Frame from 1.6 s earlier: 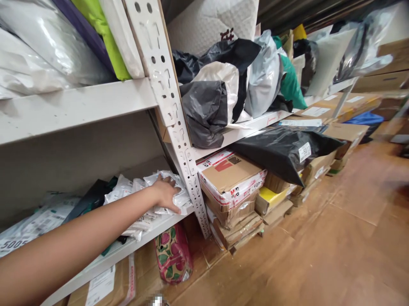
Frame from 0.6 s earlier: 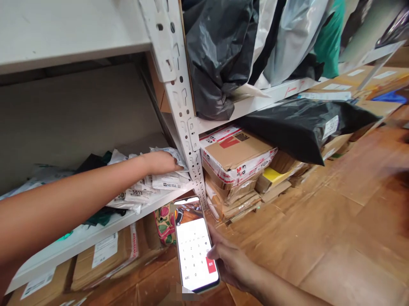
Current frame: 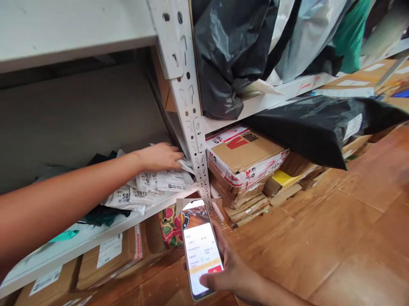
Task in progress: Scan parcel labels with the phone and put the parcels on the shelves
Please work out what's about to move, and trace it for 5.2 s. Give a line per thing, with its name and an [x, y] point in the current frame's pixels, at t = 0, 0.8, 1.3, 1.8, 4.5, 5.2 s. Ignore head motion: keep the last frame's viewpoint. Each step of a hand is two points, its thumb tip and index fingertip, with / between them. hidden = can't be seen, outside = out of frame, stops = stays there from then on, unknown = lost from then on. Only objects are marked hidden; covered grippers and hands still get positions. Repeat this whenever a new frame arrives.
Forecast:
smartphone: [201, 248] [197, 251] [195, 255] [198, 248] [197, 216] [204, 224]
left hand: [174, 164]/[174, 168] [168, 169]/[172, 175] [173, 173]/[169, 175] [165, 168]/[172, 174] unknown
right hand: [201, 284]/[201, 220] [206, 296]/[194, 230] [201, 292]/[191, 229] [208, 289]/[194, 226] [215, 242]/[196, 191] [225, 255]/[199, 200]

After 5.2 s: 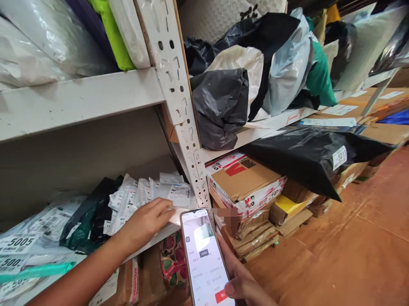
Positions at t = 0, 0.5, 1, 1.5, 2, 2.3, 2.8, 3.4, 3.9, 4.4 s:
smartphone: [206, 259] [191, 252] [180, 223] [179, 220] [180, 221] [181, 225] [181, 237] [181, 244] [175, 265] [180, 265]
pair of white plastic mailers: [171, 201] [167, 193] [158, 188] [157, 187] [159, 187] [160, 188] [160, 190] [160, 192] [168, 197] [171, 199]
left hand: [166, 214]/[174, 213] [162, 208]/[161, 196] [160, 210]/[149, 194] [160, 209]/[149, 193] [161, 209]/[149, 194] [161, 209]/[150, 194] [159, 210]/[150, 194] [160, 210]/[151, 194] [161, 211]/[152, 194] [162, 210]/[156, 197]
right hand: [227, 299]/[201, 230] [204, 255]/[190, 223] [192, 209]/[186, 200] [191, 208]/[184, 198] [192, 208]/[184, 199] [191, 217]/[186, 203] [182, 243]/[184, 213] [185, 282]/[185, 218] [182, 252]/[161, 256] [189, 280]/[178, 248]

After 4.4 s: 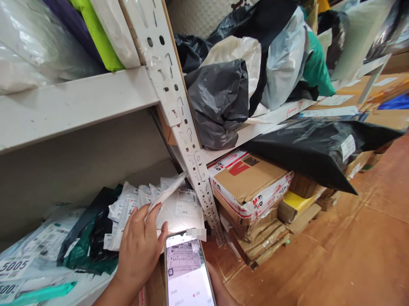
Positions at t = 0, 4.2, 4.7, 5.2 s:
smartphone: [189, 279] hidden hidden [176, 231]
pair of white plastic mailers: [174, 206] [177, 205] [171, 195] [166, 188]
left hand: [165, 218]/[158, 204] [193, 203]/[188, 195] [185, 215]/[184, 206] [178, 211]/[184, 217]

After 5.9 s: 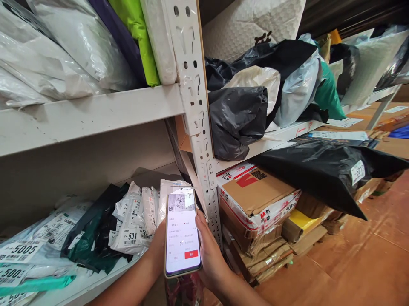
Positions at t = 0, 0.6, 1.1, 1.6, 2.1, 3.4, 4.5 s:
smartphone: [182, 231] [185, 238] [219, 265] [223, 271] outside outside outside
pair of white plastic mailers: [171, 190] [177, 194] [181, 198] [181, 199] [184, 202] stops
right hand: [196, 215]/[186, 209] [192, 272]/[190, 213] [246, 283]/[222, 242] [245, 302]/[225, 249] outside outside outside

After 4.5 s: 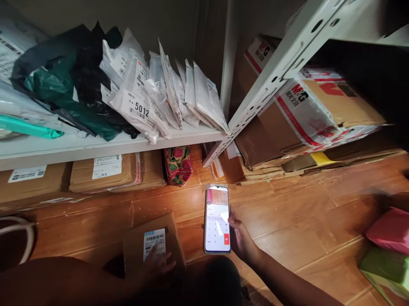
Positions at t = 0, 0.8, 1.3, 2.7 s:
smartphone: [217, 218] [179, 274] [166, 269] [183, 246]
small brown cardboard box with label: [153, 251] [163, 223] stops
left hand: [166, 283]/[175, 270] [127, 259]/[126, 264] [119, 258]/[123, 259] [122, 248]/[126, 250]
right hand: [228, 217]/[217, 206] [187, 281]/[181, 256] [175, 276]/[172, 250] [186, 280]/[186, 232]

